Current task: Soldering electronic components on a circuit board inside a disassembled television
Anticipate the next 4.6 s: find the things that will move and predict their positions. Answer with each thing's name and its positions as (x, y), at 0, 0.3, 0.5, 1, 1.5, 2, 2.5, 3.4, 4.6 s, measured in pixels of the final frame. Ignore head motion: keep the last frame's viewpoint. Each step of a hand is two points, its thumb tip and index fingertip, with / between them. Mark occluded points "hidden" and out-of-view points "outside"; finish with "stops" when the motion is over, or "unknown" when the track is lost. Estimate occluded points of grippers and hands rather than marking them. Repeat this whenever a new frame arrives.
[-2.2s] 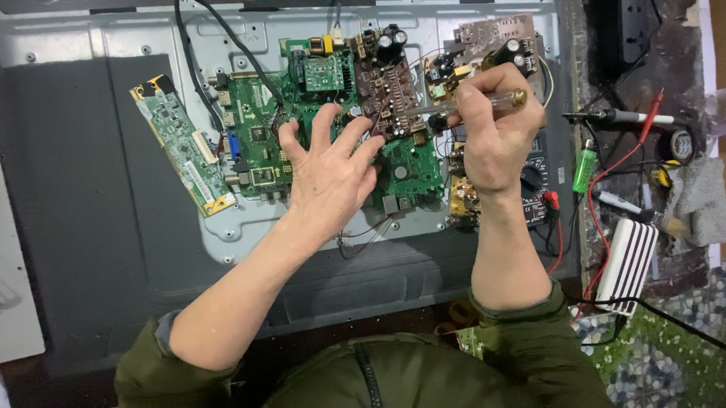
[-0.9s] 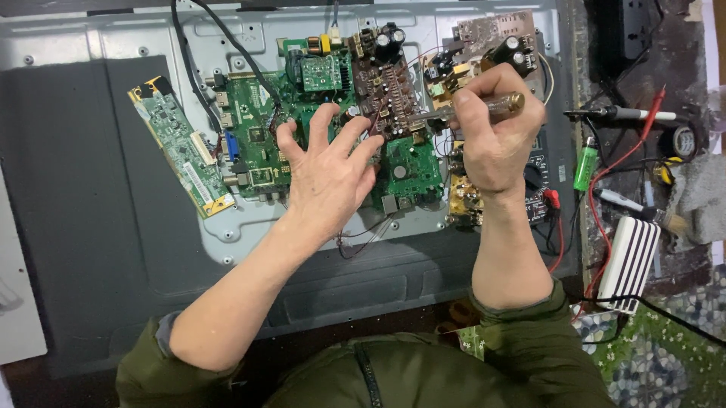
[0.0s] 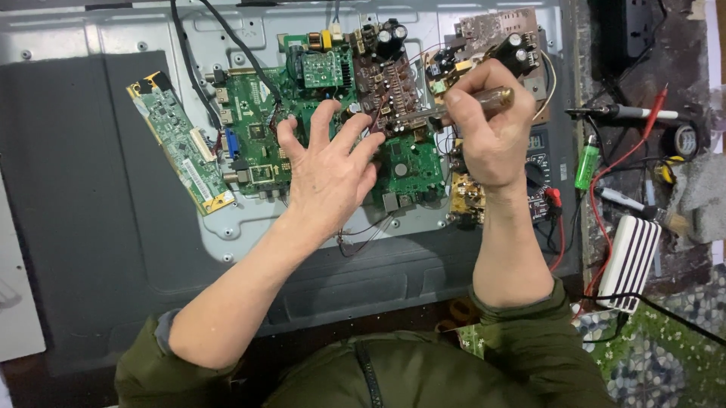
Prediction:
right hand: (452, 92)/(455, 102) (469, 85)/(468, 98) (466, 86)/(466, 100) (465, 86)/(464, 102) (465, 88)/(464, 103) (463, 86)/(462, 99) (471, 84)/(469, 99) stops

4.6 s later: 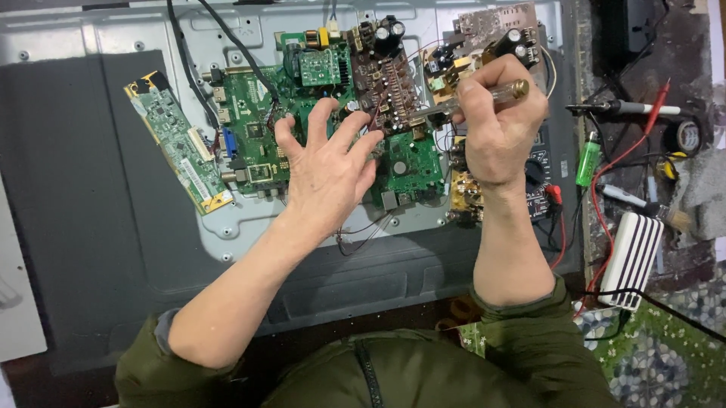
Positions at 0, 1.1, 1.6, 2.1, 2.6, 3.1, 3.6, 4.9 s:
clear-handled tester screwdriver: (470, 101) (466, 110) (464, 113) (458, 113) (449, 143) (450, 146) (466, 153) hidden
left hand: (367, 156)/(373, 136) (366, 161)/(374, 135) (371, 156)/(370, 134) (360, 160)/(372, 139) (370, 160)/(373, 138) (375, 158)/(377, 137) (318, 123)/(314, 117) (277, 163)/(282, 162)
right hand: (470, 80)/(467, 97) (463, 88)/(466, 106) (461, 91)/(465, 111) (452, 88)/(448, 108) (436, 127)/(432, 134) (438, 131)/(440, 135) (456, 138)/(455, 141) (566, 138)/(587, 144)

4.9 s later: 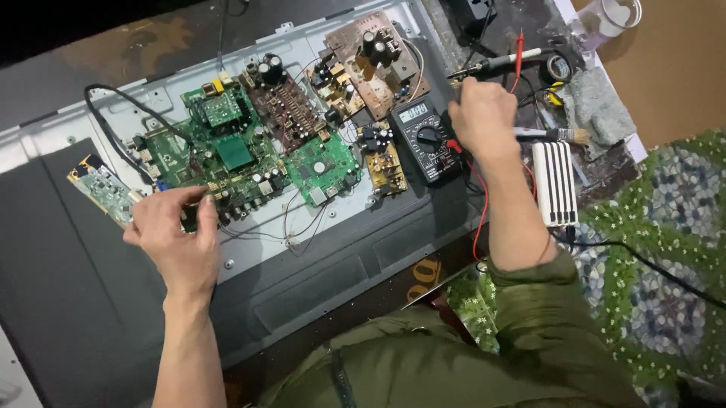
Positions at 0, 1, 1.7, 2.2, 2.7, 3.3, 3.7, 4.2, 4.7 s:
white and grey soldering iron: (499, 61) (500, 63) (511, 53) (463, 34) (340, 96) (320, 115) (316, 117) (315, 124) (315, 128)
left hand: (202, 196)/(206, 193) (194, 196)/(196, 194) (189, 200)/(192, 201) (187, 201)/(190, 201) (180, 168)/(183, 170) (213, 121)/(224, 108) (218, 116)/(221, 111) (224, 116)/(216, 114) (223, 117)/(215, 114)
right hand: (450, 102)/(469, 101) (505, 67)/(503, 83) (503, 45)/(513, 57) (442, 37)/(441, 44) (312, 101)/(307, 97) (289, 118)/(284, 109) (287, 122)/(281, 114) (283, 129)/(278, 120) (284, 131)/(279, 123)

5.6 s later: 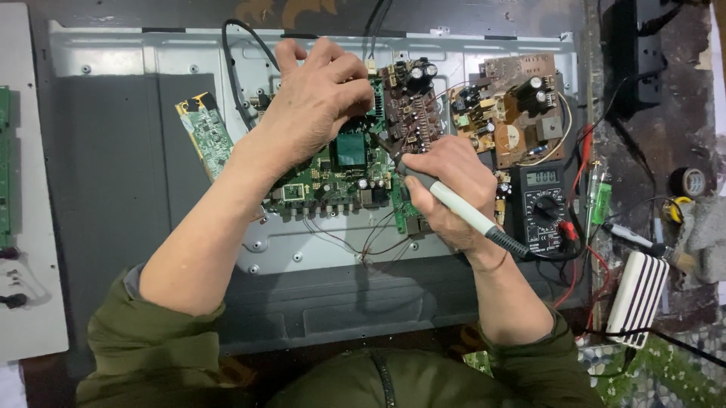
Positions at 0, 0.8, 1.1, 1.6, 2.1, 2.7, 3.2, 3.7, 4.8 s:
white and grey soldering iron: (442, 194) (437, 202) (438, 202) (434, 204) (433, 208) (435, 207) stops

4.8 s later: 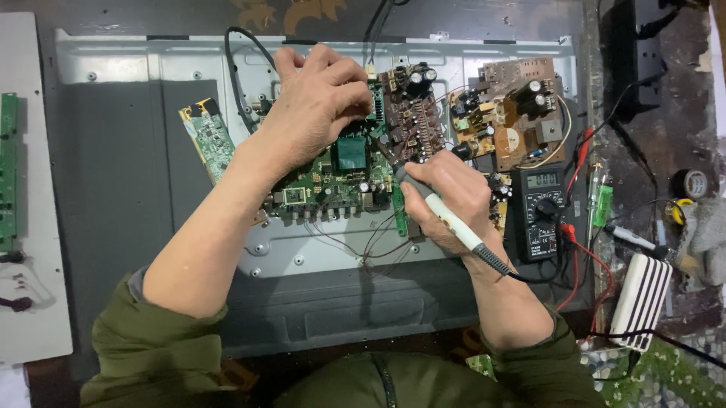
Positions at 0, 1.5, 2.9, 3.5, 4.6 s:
left hand: (364, 115)/(362, 111) (366, 115)/(364, 111) (365, 115)/(362, 111) (349, 117)/(345, 85) (348, 119)/(336, 91)

